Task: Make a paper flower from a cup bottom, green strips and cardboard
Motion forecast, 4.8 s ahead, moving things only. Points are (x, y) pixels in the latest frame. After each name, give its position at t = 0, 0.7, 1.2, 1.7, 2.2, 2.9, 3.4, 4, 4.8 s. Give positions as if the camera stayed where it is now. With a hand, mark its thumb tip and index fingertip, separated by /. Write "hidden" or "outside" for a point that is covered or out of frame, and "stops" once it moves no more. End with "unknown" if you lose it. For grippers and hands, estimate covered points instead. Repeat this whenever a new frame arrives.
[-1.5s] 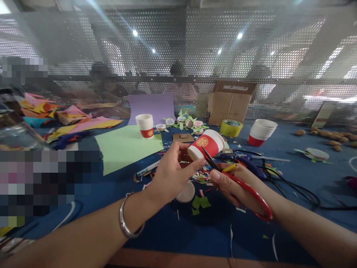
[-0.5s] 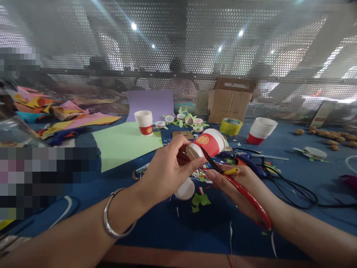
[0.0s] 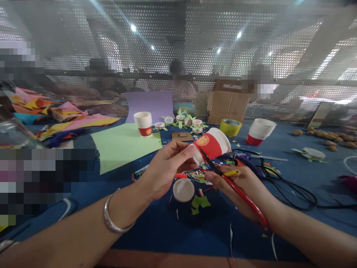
left hand: (198, 147)/(192, 151) (206, 159)/(194, 153) (203, 159)/(193, 152) (200, 160)/(195, 155) (196, 161)/(197, 151) (200, 145)/(194, 147) (203, 154)/(196, 151) (204, 164)/(200, 153) (202, 150)/(195, 147)

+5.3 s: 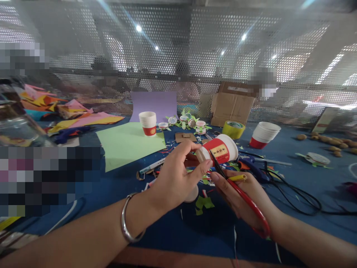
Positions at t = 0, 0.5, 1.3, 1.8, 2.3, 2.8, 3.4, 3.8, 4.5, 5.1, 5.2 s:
left hand: (213, 163)/(204, 152) (209, 164)/(208, 151) (213, 160)/(202, 153) (209, 166)/(208, 155) (212, 153)/(199, 146) (210, 166)/(203, 154) (214, 166)/(202, 148) (210, 151)/(201, 150) (214, 162)/(202, 158) (211, 158)/(203, 156) (210, 156)/(202, 155)

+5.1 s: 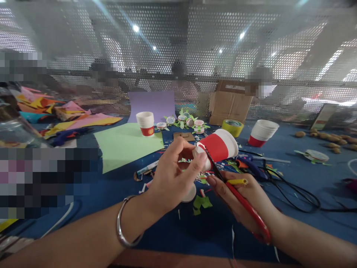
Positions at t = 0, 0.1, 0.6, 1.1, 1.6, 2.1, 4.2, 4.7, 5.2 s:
red and white paper cup: (219, 146) (219, 145) (218, 149) (216, 149) (214, 147) (212, 143) (272, 107) (263, 125) (263, 125)
white paper cup bottom: hidden hidden hidden hidden (193, 150) (191, 148) (178, 145) (180, 148) (184, 150)
red-handled scissors: (233, 191) (233, 190) (231, 188) (229, 186) (228, 184) (246, 166) (309, 111) (284, 120) (282, 114)
yellow pen: (237, 182) (236, 181) (234, 179) (233, 178) (232, 175) (256, 159) (323, 103) hidden hidden
left hand: (206, 157)/(198, 155) (206, 156)/(198, 155) (206, 159)/(197, 155) (204, 159)/(196, 152) (198, 155)/(192, 141) (198, 155)/(188, 134) (182, 133)/(181, 135) (185, 135)/(185, 139) (182, 137)/(187, 140)
right hand: (205, 180)/(218, 197) (206, 178)/(217, 195) (206, 177)/(216, 192) (205, 177)/(214, 191) (204, 178)/(215, 190) (220, 156)/(226, 153) (285, 109)/(287, 107) (271, 116)/(273, 115) (260, 112)/(271, 116)

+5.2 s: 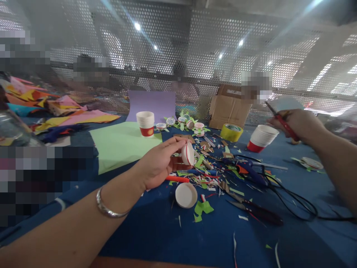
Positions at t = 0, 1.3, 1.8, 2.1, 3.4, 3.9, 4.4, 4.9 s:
white paper cup bottom: (188, 154) (208, 160) (211, 164) (213, 165) (218, 179) (217, 180) (214, 176) (213, 175)
red-handled scissors: (283, 122) (237, 171) (232, 176) (234, 175) (234, 177) (233, 179) (232, 176) (232, 176)
yellow pen: hidden (247, 167) (240, 169) (244, 172) (249, 184) (249, 187) (247, 183) (246, 183)
left hand: (186, 140)/(192, 143) (210, 164)/(203, 147) (215, 172)/(207, 152) (215, 173)/(205, 157) (216, 175)/(205, 165) (214, 170)/(208, 168) (211, 165)/(204, 165) (210, 161)/(211, 169)
right hand: (262, 118)/(271, 123) (216, 182)/(226, 168) (218, 174)/(222, 165) (223, 173)/(228, 172) (233, 174)/(234, 180) (232, 178)/(233, 182) (230, 175)/(236, 182) (233, 174)/(235, 181)

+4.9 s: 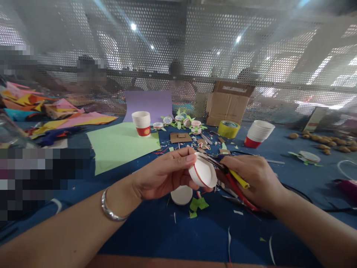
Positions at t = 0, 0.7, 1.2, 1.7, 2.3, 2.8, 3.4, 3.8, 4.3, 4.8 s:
white paper cup bottom: (202, 171) (199, 166) (201, 166) (198, 162) (197, 162) (198, 163) (201, 167) (201, 170) (200, 169) (198, 169)
yellow pen: (239, 178) (236, 176) (235, 174) (233, 173) (234, 169) (233, 168) (233, 172) (236, 175) (235, 176) (237, 171)
left hand: (199, 158)/(202, 165) (195, 150)/(205, 162) (196, 151)/(204, 160) (194, 149)/(201, 154) (194, 148)/(203, 155) (196, 152)/(199, 152) (199, 156)/(200, 159) (200, 157)/(204, 161) (197, 152)/(208, 165) (195, 152)/(205, 164)
right hand: (226, 170)/(228, 177) (224, 167)/(229, 175) (222, 168)/(225, 171) (221, 166)/(224, 172) (211, 169)/(227, 175) (209, 172)/(221, 174) (210, 175)/(220, 174) (213, 173)/(227, 177) (216, 171)/(224, 176) (217, 168)/(219, 169)

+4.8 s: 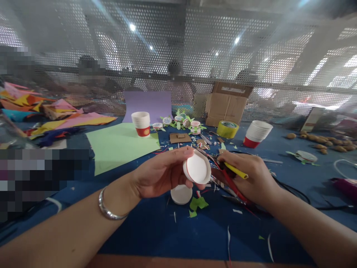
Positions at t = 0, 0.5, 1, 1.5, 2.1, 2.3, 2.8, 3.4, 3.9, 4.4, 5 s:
white paper cup bottom: (197, 168) (197, 159) (196, 155) (197, 158) (200, 160) (200, 159) (201, 160) (201, 162) (200, 165) stops
yellow pen: (236, 170) (238, 163) (232, 163) (232, 166) (237, 172) (238, 172) (237, 173) (236, 173) (236, 176) (235, 177) (236, 179)
left hand: (195, 151)/(205, 163) (194, 152)/(204, 150) (203, 172)/(190, 142) (207, 177)/(190, 145) (213, 180)/(186, 154) (212, 178)/(185, 152) (212, 180)/(186, 153) (209, 180)/(186, 154) (207, 180)/(185, 152) (207, 184)/(182, 155) (206, 181)/(182, 152)
right hand: (216, 168)/(218, 168) (211, 169)/(225, 169) (207, 174)/(218, 168) (209, 171)/(220, 166) (217, 166)/(223, 172) (222, 166)/(224, 170) (224, 165)/(224, 167) (228, 167)/(226, 169) (223, 170)/(227, 173) (224, 170)/(228, 175) (226, 170)/(229, 176)

